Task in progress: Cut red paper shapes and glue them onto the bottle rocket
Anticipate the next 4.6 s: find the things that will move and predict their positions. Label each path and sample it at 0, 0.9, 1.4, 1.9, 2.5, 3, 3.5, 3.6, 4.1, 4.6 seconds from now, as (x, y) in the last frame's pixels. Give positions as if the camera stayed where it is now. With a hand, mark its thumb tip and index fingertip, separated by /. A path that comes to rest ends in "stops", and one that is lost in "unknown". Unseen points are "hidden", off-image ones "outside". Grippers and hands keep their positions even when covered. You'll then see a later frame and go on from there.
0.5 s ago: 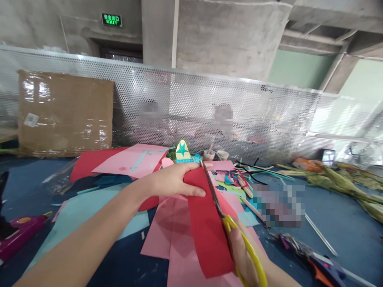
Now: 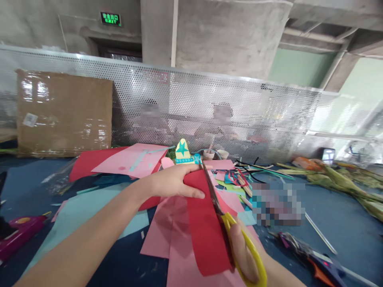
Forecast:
scissors with yellow and red handles: hidden (224, 198) (222, 208) (220, 202) (227, 218) (225, 216) (221, 203) (220, 202) (220, 203) (222, 206)
long red paper strip: (206, 223) (195, 217) (199, 218) (197, 201) (208, 196) (205, 200) (203, 202) (203, 202) (203, 203) (205, 215)
wide red paper piece: (224, 227) (224, 187) stops
left hand: (209, 197)/(211, 172) (195, 189)/(198, 180) (201, 187)/(201, 180) (203, 185)/(204, 183) (210, 185)/(207, 194) (208, 190)/(211, 194) (204, 185)/(209, 185) (204, 186)/(209, 185) (203, 186)/(208, 186) (203, 190)/(206, 189)

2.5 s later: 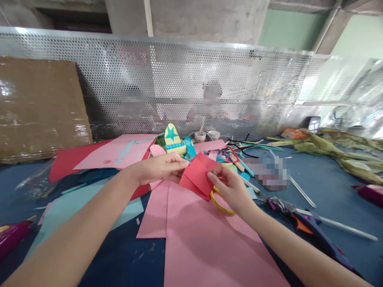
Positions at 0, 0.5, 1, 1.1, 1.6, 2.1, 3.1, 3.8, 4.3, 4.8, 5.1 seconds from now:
scissors with yellow and red handles: (217, 195) (215, 194) (210, 182) (210, 181) (210, 182) (211, 185) (215, 183) stops
long red paper strip: (196, 177) (193, 181) (192, 183) (192, 183) (192, 185) (194, 196) (220, 255) (208, 237) (202, 230) stops
white marker with green label: (247, 183) (247, 183) (247, 183) (247, 183) (247, 183) (247, 183) hidden (225, 166) (213, 199) (209, 203) (208, 204)
left hand: (195, 166)/(194, 175) (195, 171)/(199, 175) (191, 168)/(197, 167) (191, 169)/(197, 167) (190, 169)/(196, 168) (191, 172)/(195, 171) (219, 246)/(209, 229) (226, 264)/(224, 239) (225, 265)/(224, 244) (230, 265)/(224, 241) (233, 263)/(223, 240)
right hand: (206, 171)/(214, 180) (202, 179)/(212, 186) (200, 184)/(210, 186) (200, 185)/(210, 185) (198, 186)/(207, 187) (213, 171)/(205, 192) (238, 172)/(234, 170) (216, 169)/(210, 169) (194, 194)/(206, 202) (190, 202)/(204, 205) (190, 203)/(203, 206)

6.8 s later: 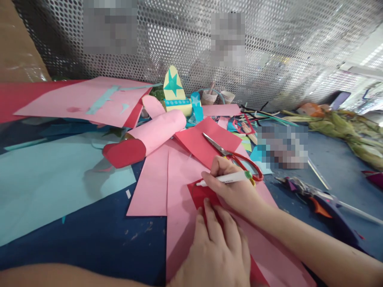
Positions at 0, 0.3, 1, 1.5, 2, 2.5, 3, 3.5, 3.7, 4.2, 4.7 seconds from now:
white marker with green label: (224, 179) (229, 176) (229, 176) (230, 176) (235, 175) (236, 176) (237, 176) (225, 184) (224, 184) (237, 173) (231, 174)
left hand: (236, 248)/(232, 219) (248, 255)/(232, 218) (249, 256)/(233, 218) (248, 256)/(232, 217) (250, 259)/(233, 215) (253, 261)/(231, 215) (254, 261)/(231, 215) (252, 258)/(231, 214) (252, 257)/(231, 214) (252, 259)/(232, 217) (254, 264)/(233, 219)
right hand: (205, 175)/(217, 180) (211, 172)/(223, 178) (210, 172)/(222, 177) (212, 172)/(224, 177) (216, 174)/(228, 178) (218, 176)/(230, 179) (217, 177)/(231, 180) (203, 182)/(217, 185) (202, 184)/(216, 187) (215, 171)/(229, 175) (210, 170)/(222, 176)

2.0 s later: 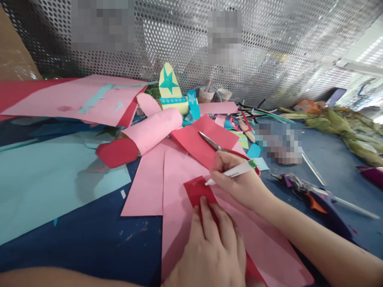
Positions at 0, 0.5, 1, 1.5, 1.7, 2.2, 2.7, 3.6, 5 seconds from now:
white marker with green label: (230, 173) (232, 174) (233, 174) (221, 182) (219, 182) (233, 171) (227, 172) (231, 171) (236, 162)
right hand: (212, 172)/(224, 176) (214, 174)/(226, 177) (212, 175)/(227, 178) (199, 181)/(213, 184) (198, 183)/(212, 185) (211, 169)/(225, 173) (206, 168)/(218, 174) (211, 173)/(226, 174) (215, 161)/(230, 165)

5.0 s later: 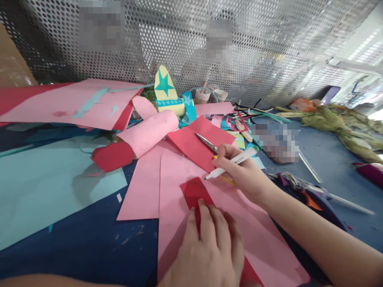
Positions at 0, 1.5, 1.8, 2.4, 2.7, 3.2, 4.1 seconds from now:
long red paper strip: (205, 207) hidden (216, 217) (222, 233) stops
white marker with green label: (230, 163) (238, 153) (239, 152) (215, 173) (216, 177) (213, 183) (212, 180)
right hand: (211, 163)/(225, 166) (219, 143)/(228, 154) (219, 142)/(227, 154) (200, 171)/(206, 174) (198, 168)/(215, 174) (192, 179)/(211, 183) (192, 176)/(210, 180)

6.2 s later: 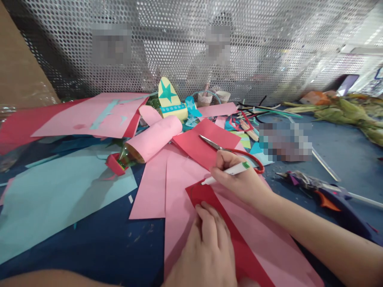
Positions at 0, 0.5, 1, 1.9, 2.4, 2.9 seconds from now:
white marker with green label: (226, 174) (229, 173) (232, 172) (233, 173) (233, 151) (218, 182)
left hand: (238, 266)/(215, 213) (241, 265)/(217, 214) (241, 266)/(216, 213) (241, 268)/(215, 213) (242, 262)/(227, 216) (250, 273)/(225, 216)
right hand: (213, 171)/(224, 173) (216, 172)/(228, 173) (220, 172)/(231, 172) (218, 171)/(233, 173) (224, 143)/(225, 153) (200, 177)/(215, 180)

